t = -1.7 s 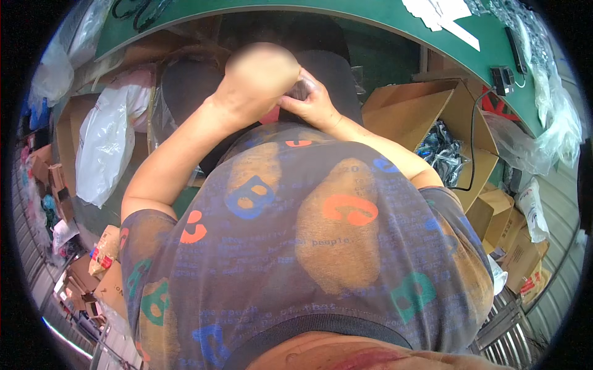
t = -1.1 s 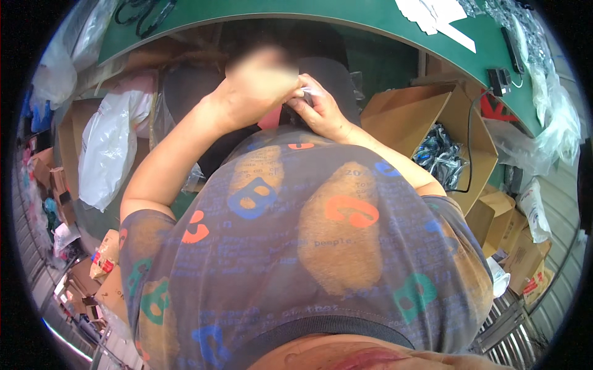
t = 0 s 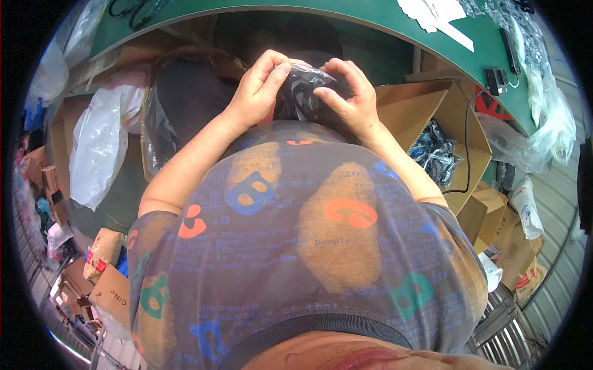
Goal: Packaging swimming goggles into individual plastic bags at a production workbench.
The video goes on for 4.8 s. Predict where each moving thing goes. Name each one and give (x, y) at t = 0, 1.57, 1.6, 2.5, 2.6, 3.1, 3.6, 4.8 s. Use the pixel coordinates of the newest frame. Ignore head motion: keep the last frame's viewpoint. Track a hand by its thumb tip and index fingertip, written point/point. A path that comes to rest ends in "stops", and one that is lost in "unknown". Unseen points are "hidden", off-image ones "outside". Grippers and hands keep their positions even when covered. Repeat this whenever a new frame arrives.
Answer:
clear bag packed with dark goggles: (304, 90) (302, 98) (302, 97) (302, 99) (302, 99) (301, 100) (303, 98) (296, 99)
left hand: (285, 67)/(292, 69) (297, 85)/(302, 81) (298, 85)/(303, 81) (301, 87)/(303, 76) (301, 87)/(301, 73) (304, 88)/(300, 67) (303, 85)/(306, 81) (275, 86)/(274, 87)
right hand: (317, 92)/(327, 68) (315, 89)/(315, 81) (314, 89)/(314, 81) (311, 85)/(309, 83) (310, 85)/(308, 84) (311, 83)/(307, 82) (318, 82)/(317, 77) (309, 87)/(308, 88)

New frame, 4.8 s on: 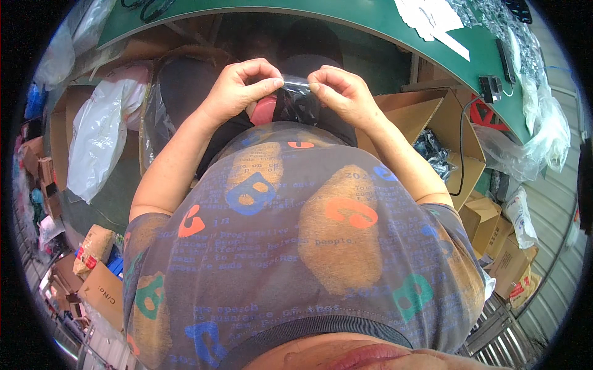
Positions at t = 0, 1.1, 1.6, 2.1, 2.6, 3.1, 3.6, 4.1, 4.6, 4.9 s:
clear bag packed with dark goggles: (298, 99) (300, 102) (300, 105) (301, 104) (304, 105) (300, 106) (438, 172) hidden hidden hidden
black swimming goggles with mirrored lenses: hidden hidden hidden hidden hidden hidden outside outside (238, 8) outside
left hand: (279, 85)/(278, 86) (293, 90)/(290, 88) (297, 92)/(294, 88) (297, 89)/(295, 83) (285, 92)/(282, 88) (271, 104)/(267, 103) outside outside (239, 17)/(236, 25) (225, 1)/(233, 10)
right hand: (311, 88)/(310, 89) (310, 90)/(306, 89) (308, 91)/(306, 88) (312, 89)/(310, 83) (322, 95)/(319, 87) (326, 113)/(323, 103) (454, 167)/(451, 164) (415, 113)/(419, 100) outside outside

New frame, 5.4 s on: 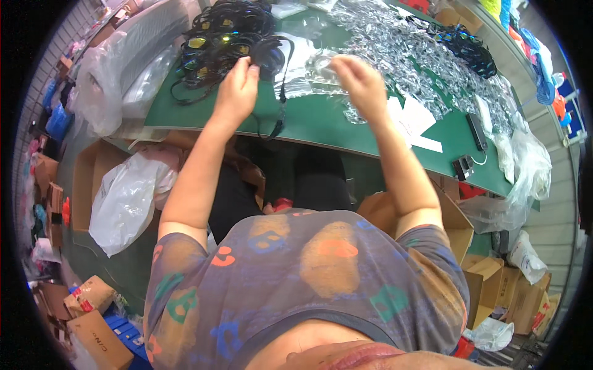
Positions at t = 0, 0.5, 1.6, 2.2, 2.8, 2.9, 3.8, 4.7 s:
black swimming goggles with mirrored lenses: (261, 65) (278, 87) (304, 155) (304, 161) (308, 162) (308, 161) (304, 176) (296, 162)
small clear plastic packet: (324, 68) (285, 88) (298, 160) (301, 158) (308, 160) (309, 159) hidden hidden
white paper strip: (426, 143) (426, 143) (426, 143) (429, 146) (429, 159) (432, 160) (307, 164) (298, 150)
left hand: (254, 67)/(254, 65) (282, 90)/(286, 87) (301, 154)/(311, 153) (299, 151)/(315, 155) (298, 159)/(316, 160) (309, 162)/(316, 163) (305, 175)/(318, 167) (290, 166)/(308, 156)
right hand: (334, 66)/(330, 60) (289, 102)/(295, 84) (305, 176)/(306, 165) (415, 146)/(425, 139) (426, 169)/(426, 161) (432, 167)/(434, 159) (318, 183)/(305, 174) (327, 150)/(317, 143)

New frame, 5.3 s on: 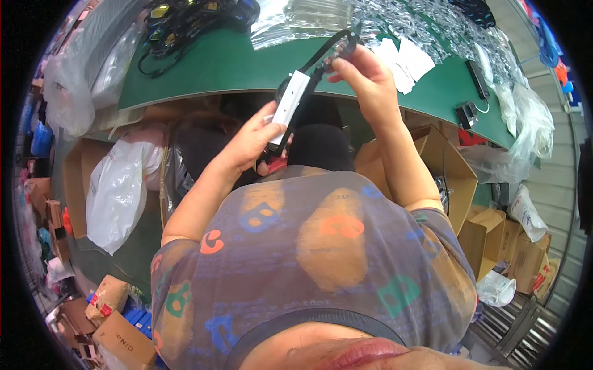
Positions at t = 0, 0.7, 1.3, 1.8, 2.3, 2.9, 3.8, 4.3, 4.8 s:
black swimming goggles with mirrored lenses: (290, 109) (302, 121) (278, 143) (275, 152) (299, 106) (318, 114) (314, 112) (303, 116) (310, 118)
white paper strip: (289, 106) (301, 115) (276, 129) (266, 141) hidden hidden hidden hidden hidden
clear zip bag: hidden hidden hidden (273, 35) (273, 35) (263, 76) (287, 120) (287, 135) (280, 126)
clear zip bag: hidden hidden hidden hidden (274, 28) (274, 47) (273, 55) stops
left hand: (284, 126)/(289, 107) (298, 116)/(312, 120) (285, 126)/(297, 131) (275, 123)/(298, 148) (301, 113)/(303, 94) (253, 91)/(255, 84) (277, 130)/(279, 125) (289, 142)/(287, 138) (259, 125)/(261, 126)
right hand: (336, 63)/(330, 54) (321, 78)/(322, 58) (319, 121)/(293, 113) (298, 152)/(295, 138) (290, 137)/(291, 116) (308, 137)/(312, 125) (297, 131)/(298, 118) (295, 138)/(295, 120) (299, 135)/(303, 120)

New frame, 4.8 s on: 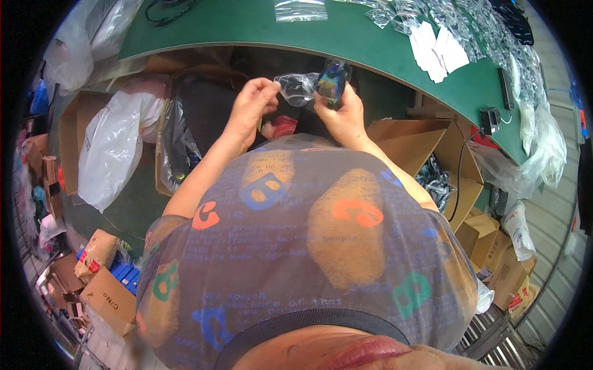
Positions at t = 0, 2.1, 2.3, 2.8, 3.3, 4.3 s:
black swimming goggles with mirrored lenses: (332, 85) (320, 96) (301, 89) (299, 111) stops
clear zip bag: (296, 89) (276, 69) (277, 68) (266, 83) (285, 96) (293, 92)
left hand: (273, 84)/(275, 86) (294, 107)/(292, 102) (289, 106)/(287, 102) (288, 94)/(302, 98) (287, 87)/(307, 99) (290, 111)/(292, 105)
right hand: (316, 101)/(323, 87) (313, 89)/(302, 103) (303, 99)/(300, 103) (303, 106)/(292, 117) (309, 121)/(303, 98) (304, 115)/(304, 106)

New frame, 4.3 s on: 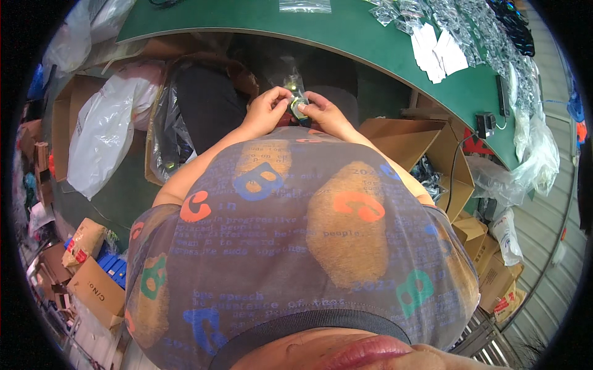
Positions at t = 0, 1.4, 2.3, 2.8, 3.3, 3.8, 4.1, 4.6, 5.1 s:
black swimming goggles with mirrored lenses: (296, 102) (295, 92) (304, 116) (307, 114) (307, 111) (303, 112) (300, 115) (312, 114) (317, 118)
clear zip bag: (291, 83) (295, 80) (304, 115) (306, 111) (307, 108) (302, 109) (297, 113) (312, 112) (320, 112)
left hand: (286, 102)/(288, 97) (294, 94)/(293, 88) (291, 117)/(282, 109) (305, 124)/(312, 112) (297, 97)/(301, 96) (296, 74)/(297, 71) (269, 102)/(268, 99) (304, 114)/(307, 112) (317, 104)/(315, 103)
right hand: (300, 107)/(300, 98) (297, 82)/(299, 83) (311, 84)/(292, 104) (318, 92)/(297, 106) (320, 93)/(298, 106) (322, 93)/(300, 104) (317, 95)/(297, 109) (326, 96)/(304, 108) (348, 97)/(329, 96)

